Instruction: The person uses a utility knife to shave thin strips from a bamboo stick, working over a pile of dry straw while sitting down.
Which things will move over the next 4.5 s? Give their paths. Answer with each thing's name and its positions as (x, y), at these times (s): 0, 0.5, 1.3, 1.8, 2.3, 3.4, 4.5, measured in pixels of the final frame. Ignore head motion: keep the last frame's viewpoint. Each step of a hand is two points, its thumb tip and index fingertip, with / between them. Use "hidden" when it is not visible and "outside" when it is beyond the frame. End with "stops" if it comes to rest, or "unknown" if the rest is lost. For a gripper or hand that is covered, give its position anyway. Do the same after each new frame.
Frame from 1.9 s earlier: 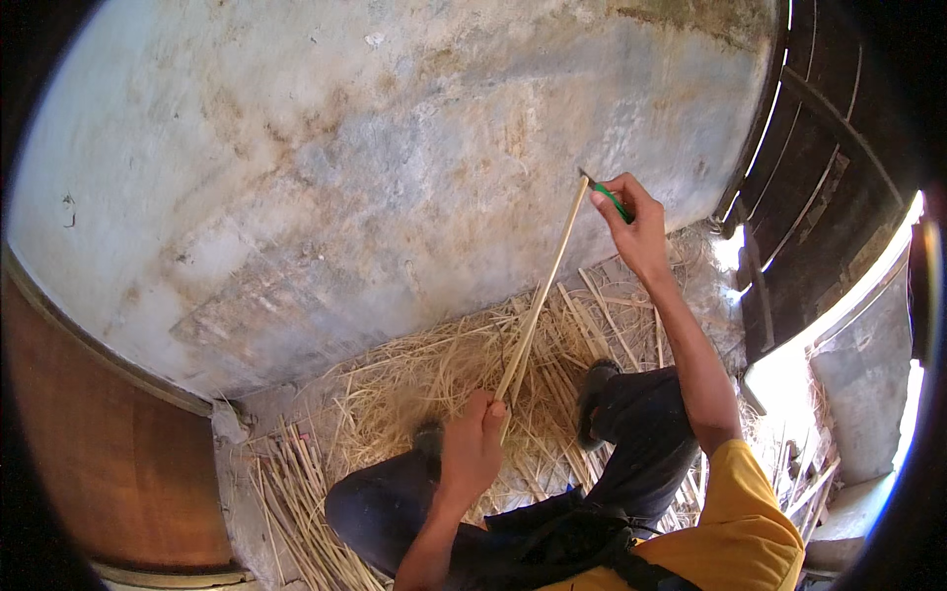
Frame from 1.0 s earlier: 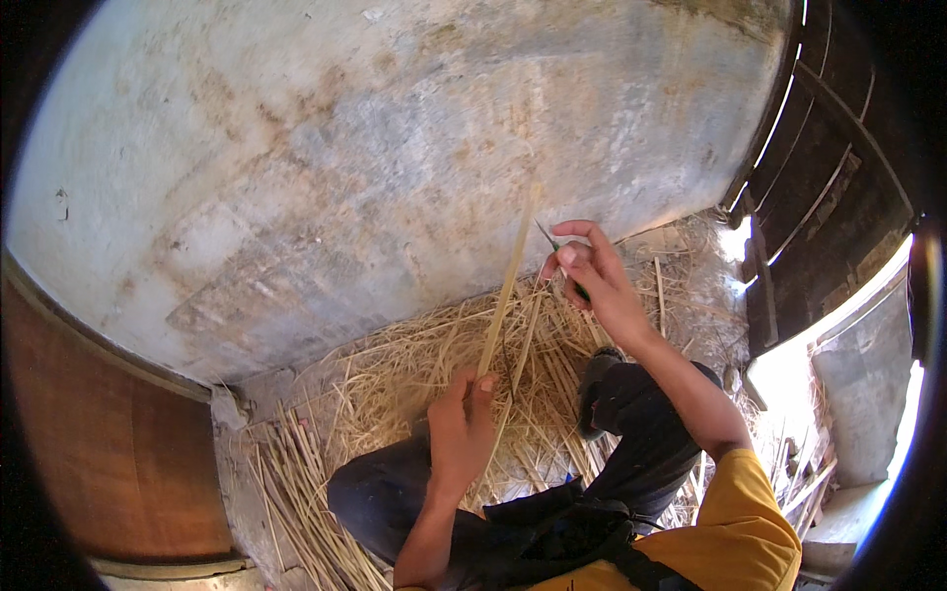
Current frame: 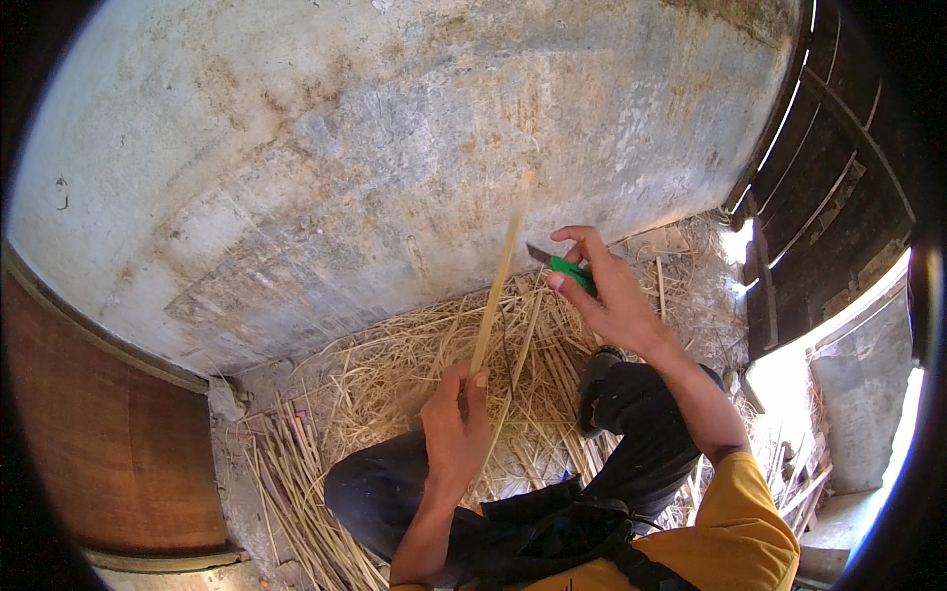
green utility knife: (568, 270) (539, 332) (560, 315) (559, 309) (563, 301) (604, 260) (544, 340)
thin bamboo stick: (494, 303) (499, 292) (500, 291) (498, 291) (500, 289) (538, 318) (493, 302)
left hand: (478, 378)/(478, 372) (486, 379)/(500, 382) (487, 377)/(493, 393) (485, 376)/(489, 386) (485, 374)/(489, 387) (516, 386)/(503, 377) (484, 379)/(487, 374)
right hand: (559, 278)/(563, 250) (524, 352)/(520, 326) (524, 339)/(523, 317) (525, 331)/(523, 311) (526, 322)/(525, 301) (565, 257)/(563, 257) (514, 365)/(520, 340)

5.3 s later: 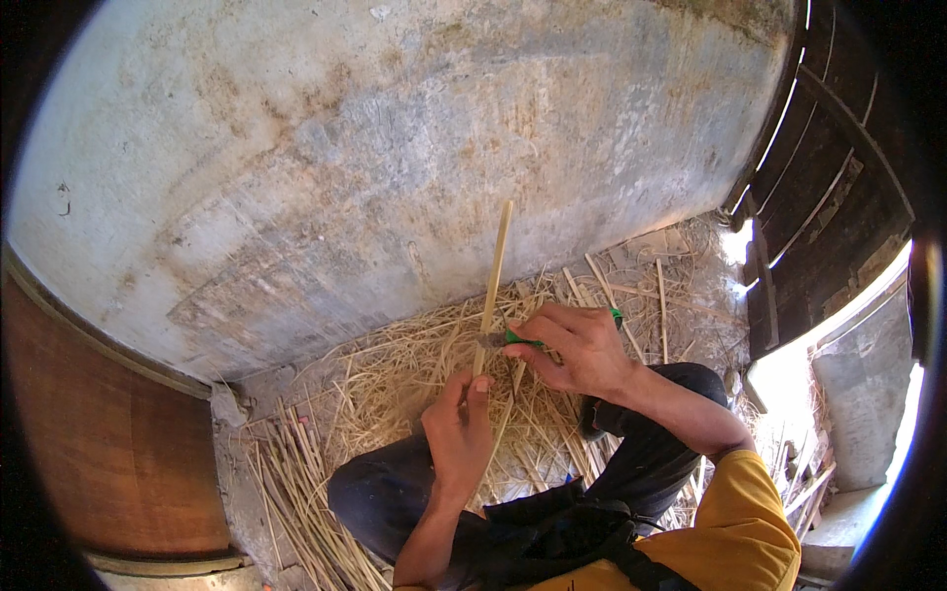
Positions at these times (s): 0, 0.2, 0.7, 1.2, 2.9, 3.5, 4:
green utility knife: (545, 332) (545, 332) (620, 224) (591, 269) (580, 278) (589, 274) (575, 299)
thin bamboo stick: (490, 304) (490, 305) (529, 321) (531, 337) (517, 333) (515, 338) (508, 342)
left hand: (480, 382)/(484, 381) (481, 382)/(482, 380) (510, 391)/(499, 386) (510, 384)/(510, 377) (494, 381)/(492, 379) (498, 377)/(501, 374) (492, 379)/(503, 378)
right hand: (515, 354)/(521, 332) (518, 348)/(523, 329) (600, 224)/(600, 218) (555, 272)/(547, 266) (559, 274)/(562, 267) (557, 290)/(553, 279) (575, 283)/(570, 282)

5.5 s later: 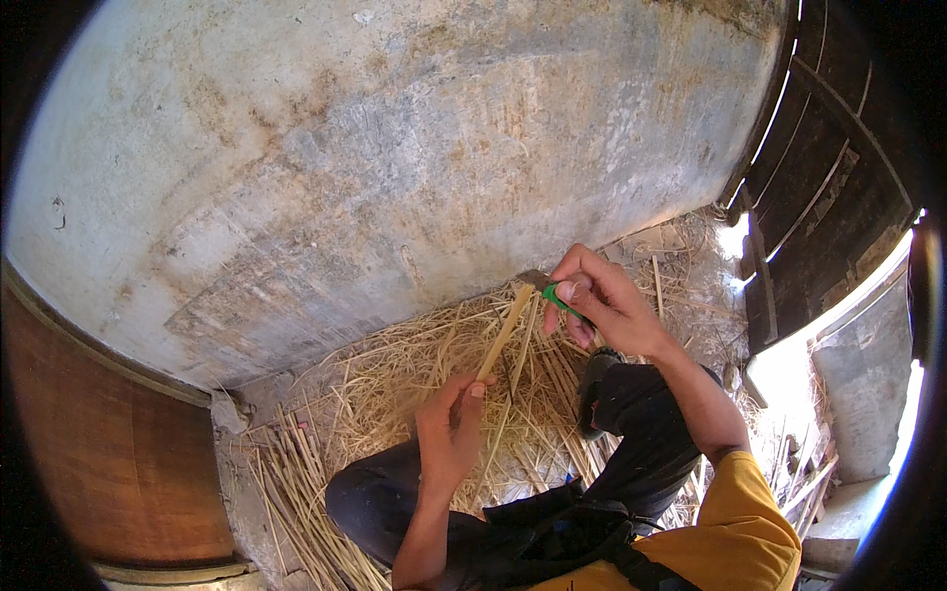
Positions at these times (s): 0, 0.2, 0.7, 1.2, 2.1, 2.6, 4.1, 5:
green utility knife: (562, 301) (563, 303) (564, 297) (576, 304) (584, 290) (572, 305) (569, 334) (559, 356)
thin bamboo stick: (496, 349) (495, 352) (493, 353) (496, 344) (504, 352) (505, 358) (495, 373) (442, 379)
left hand: (478, 386)/(487, 380) (477, 386)/(487, 382) (476, 388)/(483, 382) (479, 386)/(488, 381) (494, 390)/(491, 380) (499, 393)/(500, 377) (487, 393)/(492, 373) (424, 388)/(439, 364)
right hand: (560, 285)/(558, 288) (563, 285)/(560, 291) (558, 291)/(558, 293) (572, 285)/(566, 287) (536, 306)/(539, 286) (530, 313)/(522, 311) (521, 361)/(514, 352) (519, 399)/(506, 384)

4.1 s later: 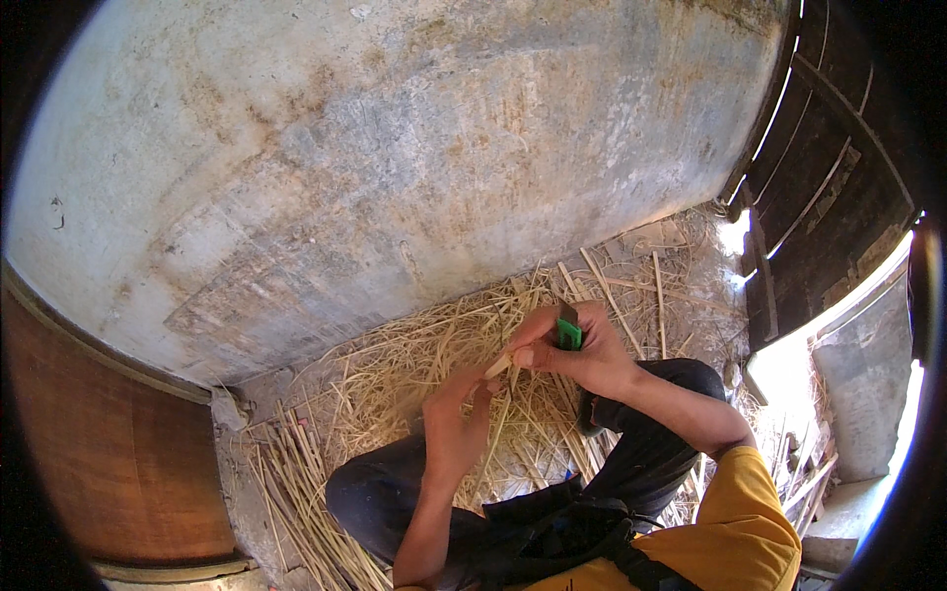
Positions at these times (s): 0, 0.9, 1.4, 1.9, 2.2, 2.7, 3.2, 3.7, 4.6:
green utility knife: (568, 331) (558, 354) (542, 340) (538, 347) (536, 351) (522, 380) (529, 355) (598, 262) (530, 395)
thin bamboo stick: (494, 369) (440, 376) (396, 369) (400, 362) (400, 360) (407, 367) (413, 356) (404, 358) (404, 363)
left hand: (486, 390)/(491, 370) (423, 385)/(437, 360) (407, 391)/(422, 355) (408, 380)/(400, 344) (397, 372)/(372, 347) (438, 377)/(403, 341) (463, 391)/(423, 339) (452, 382)/(407, 334) (428, 379)/(401, 336)
right hand: (519, 358)/(513, 348) (517, 397)/(505, 381) (509, 380)/(508, 373) (508, 371)/(506, 373) (503, 371)/(501, 367) (503, 396)/(500, 383) (511, 364)/(506, 350) (554, 280)/(558, 258) (517, 432)/(503, 406)

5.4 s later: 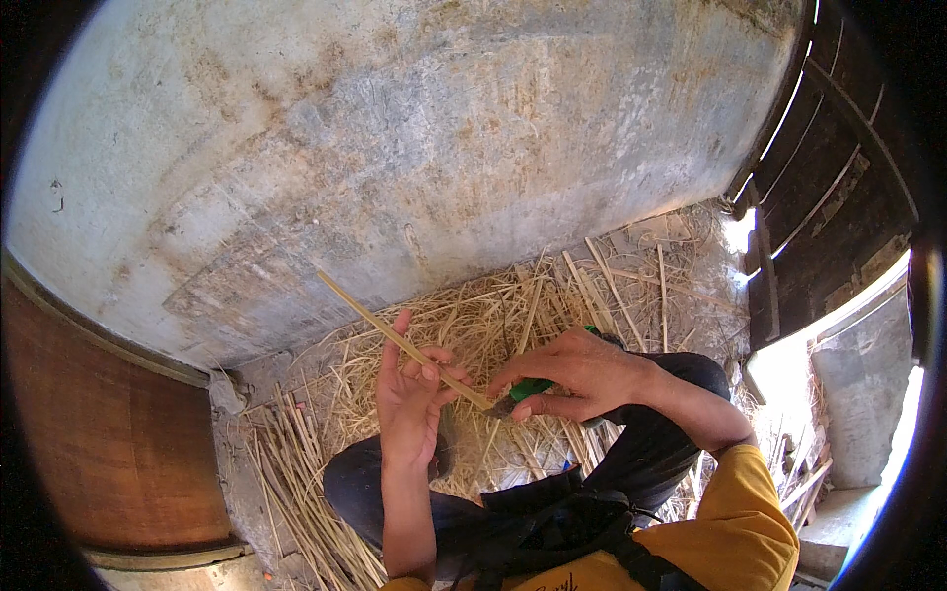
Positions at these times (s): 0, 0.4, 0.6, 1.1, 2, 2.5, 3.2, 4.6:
green utility knife: (539, 383) (534, 387) (534, 388) (526, 380) (524, 376) (549, 320) (621, 258) (550, 340)
thin bamboo stick: (408, 347) (406, 346) (406, 346) (409, 354) (387, 353) (375, 390) (470, 335) (501, 277)
left hand: (433, 365)/(404, 319) (432, 367)/(405, 321) (429, 367)/(407, 321) (425, 365)/(405, 324) (422, 365)/(386, 326) (444, 369)/(419, 371) (435, 393)/(408, 365) (482, 381)/(478, 372)
right hand: (519, 417)/(500, 390) (518, 421)/(492, 400) (515, 418)/(489, 400) (504, 399)/(483, 388) (504, 398)/(479, 361) (510, 354)/(502, 334) (581, 252)/(570, 252) (523, 369)/(514, 353)

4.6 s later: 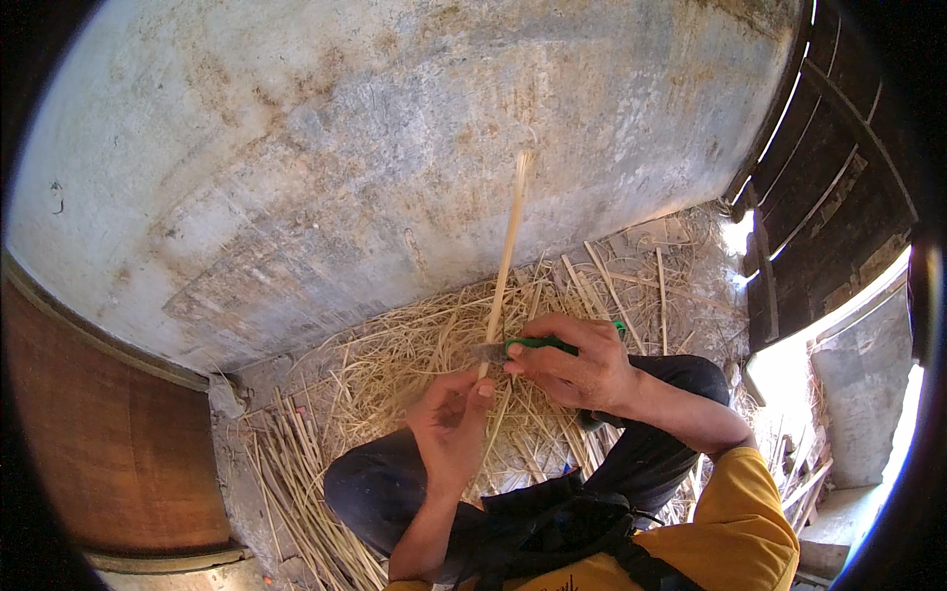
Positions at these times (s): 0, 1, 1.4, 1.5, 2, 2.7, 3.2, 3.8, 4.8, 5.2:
green utility knife: (550, 343) (554, 305) (632, 228) (625, 238) (586, 284) (597, 281) (593, 268) (569, 309) (641, 168) (580, 270)
thin bamboo stick: (502, 281) (495, 281) (534, 302) (539, 306) (523, 335) (525, 338) (515, 337) (504, 336) (511, 339) (500, 334)
left hand: (483, 384)/(479, 375) (481, 375)/(480, 370) (502, 384)/(497, 381) (504, 385)/(498, 378) (513, 384)/(508, 363) (504, 384)/(511, 368) (497, 383)/(516, 368) (496, 381)/(503, 363) (500, 387)/(508, 370) (486, 374)/(506, 357)
right hand: (524, 372)/(515, 356) (538, 311)/(537, 305) (618, 192)/(604, 187) (605, 214)/(583, 204) (543, 287)/(537, 289) (557, 281)/(552, 291) (569, 266)/(560, 247) (535, 322)/(544, 299) (620, 168)/(628, 172) (537, 279)/(534, 248)

